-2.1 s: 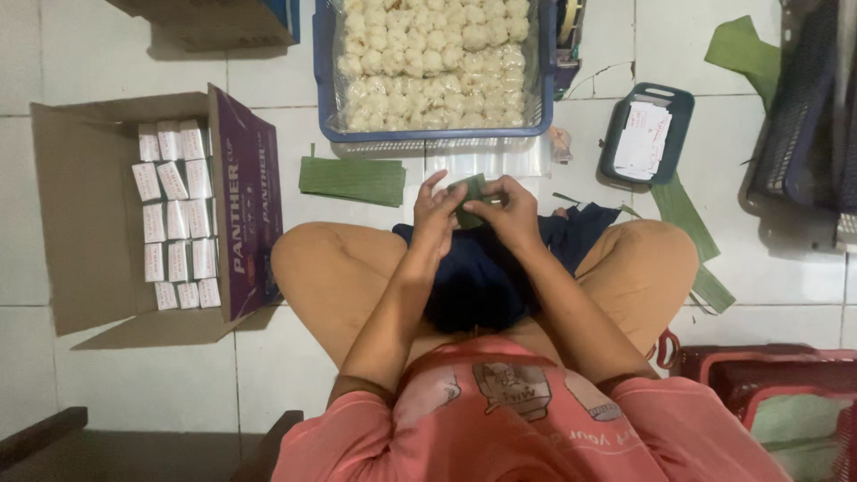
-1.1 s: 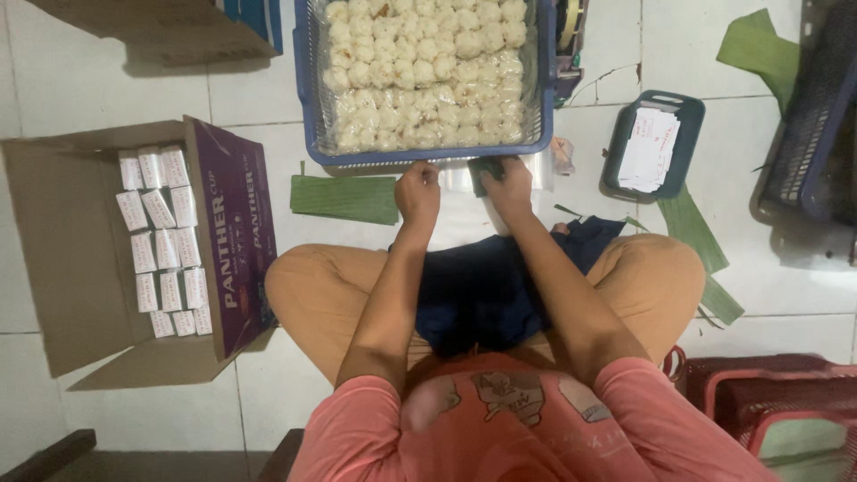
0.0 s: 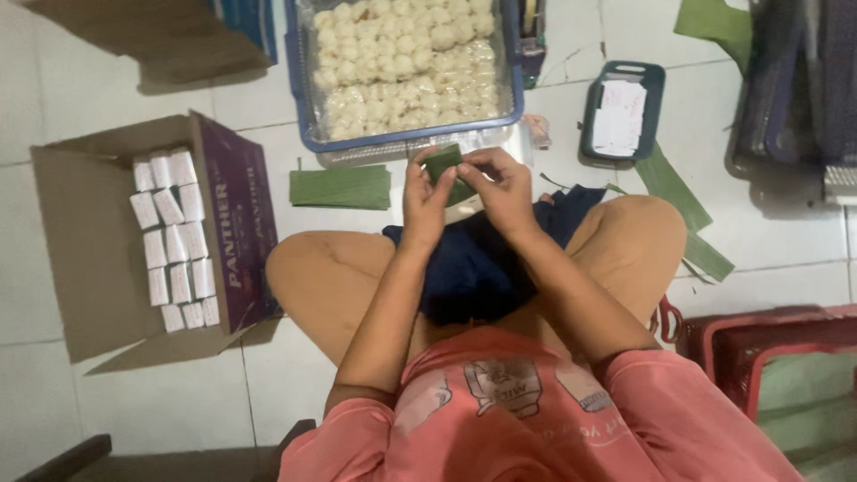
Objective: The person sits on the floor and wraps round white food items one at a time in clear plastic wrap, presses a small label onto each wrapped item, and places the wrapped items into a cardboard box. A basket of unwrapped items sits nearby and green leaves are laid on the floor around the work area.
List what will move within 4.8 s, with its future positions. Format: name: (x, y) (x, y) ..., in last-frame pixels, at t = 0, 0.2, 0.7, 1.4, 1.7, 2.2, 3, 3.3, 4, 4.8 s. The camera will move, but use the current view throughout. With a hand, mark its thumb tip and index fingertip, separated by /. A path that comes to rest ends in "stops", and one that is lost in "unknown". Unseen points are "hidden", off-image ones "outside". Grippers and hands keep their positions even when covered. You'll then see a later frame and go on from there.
green leaf-wrapped food packet: (449, 174) (454, 185) (461, 174) (413, 199) (400, 207) (403, 206) (419, 194) (398, 191) (391, 181) (393, 183)
clear plastic sleeve: (446, 175) (454, 186) (462, 176) (412, 199) hidden hidden hidden hidden hidden hidden
small white label with red print: hidden hidden (624, 99) (581, 101) (423, 226) (411, 208) (422, 194) (401, 187) (391, 180) (395, 179)
left hand: (452, 173)/(438, 148) (457, 183)/(447, 160) (465, 168)/(456, 147) (415, 189)/(399, 165) (403, 201)/(384, 167) (411, 205)/(388, 171) (422, 188)/(404, 156) (406, 176)/(385, 158) (391, 176)/(371, 145) (394, 175)/(370, 142)
right hand: (465, 169)/(466, 163) (471, 175)/(470, 171) (598, 116)/(616, 118) (583, 104)/(582, 103) (443, 219)/(442, 199) (423, 208)/(422, 195) (427, 196)/(428, 180) (424, 190)/(422, 172) (420, 183)/(425, 168) (424, 179)/(422, 170)

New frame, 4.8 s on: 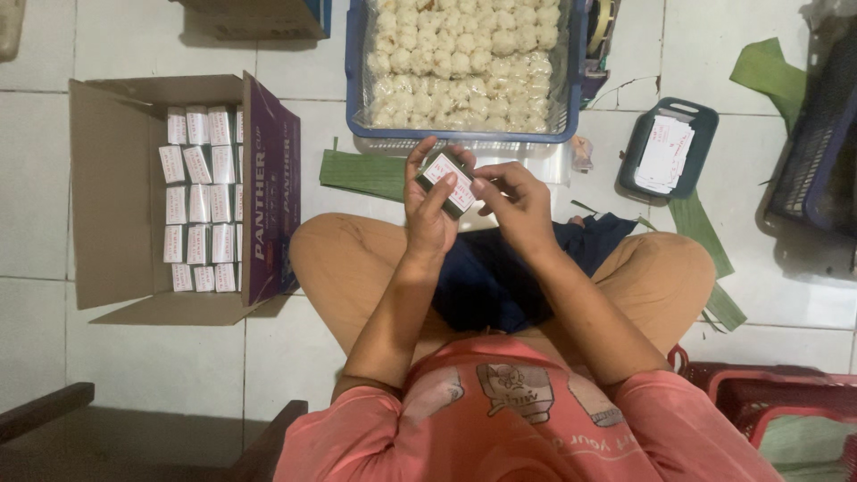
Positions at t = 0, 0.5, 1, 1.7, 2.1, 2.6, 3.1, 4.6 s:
green leaf-wrapped food packet: (449, 183) (448, 181) (460, 171) (533, 144) (538, 121) (523, 116) (509, 167) (241, 272)
small white label with red print: (451, 181) (450, 178) (461, 158) hidden hidden hidden hidden (241, 272)
small piece of clear tape: hidden hidden hidden hidden (599, 74) (601, 106) hidden hidden
left hand: (453, 177)/(434, 138) (451, 173)/(433, 139) (455, 176)/(441, 135) (516, 129)/(520, 126) (529, 130)/(526, 115) (522, 139)/(528, 128) (499, 180)/(499, 161) (262, 286)/(243, 290)
right hand: (481, 185)/(479, 176) (470, 180)/(471, 165) (462, 193)/(467, 158) (602, 62)/(599, 67) (596, 79)/(596, 78) (580, 102)/(572, 107) (512, 180)/(517, 150) (281, 276)/(262, 263)

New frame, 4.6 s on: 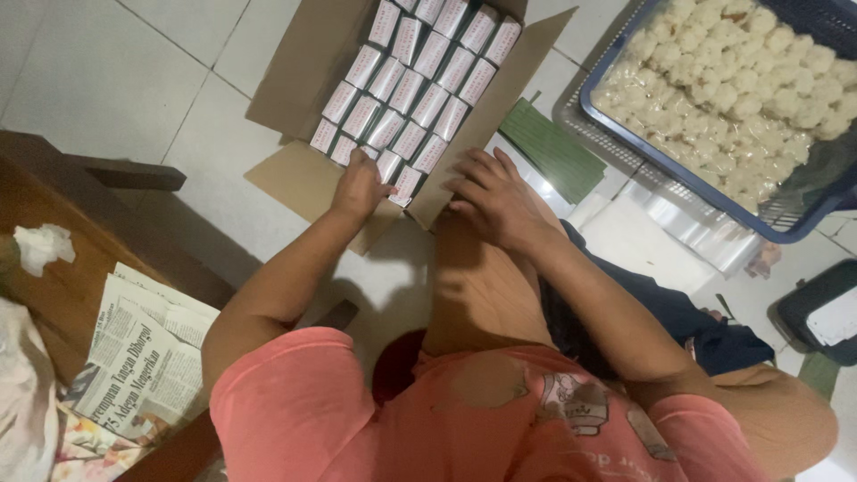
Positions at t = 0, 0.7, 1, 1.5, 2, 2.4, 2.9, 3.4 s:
thin clear plastic sheet: (643, 244) (643, 244) (642, 246) (655, 250) (650, 241) (765, 17) (733, 177) hidden
left hand: (394, 192)/(375, 184) (522, 107)/(512, 100) (630, 227)/(605, 208) (629, 221)/(627, 212) (625, 218)/(623, 206) (759, 53)/(764, 18) (753, 171)/(763, 159) outside
right hand: (455, 208)/(447, 186) (617, 238)/(621, 236) (671, 270)/(679, 265) (716, 264)/(720, 256) (698, 251)/(699, 245) (664, 248)/(664, 238) (673, 241)/(666, 238) (672, 242)/(664, 234)

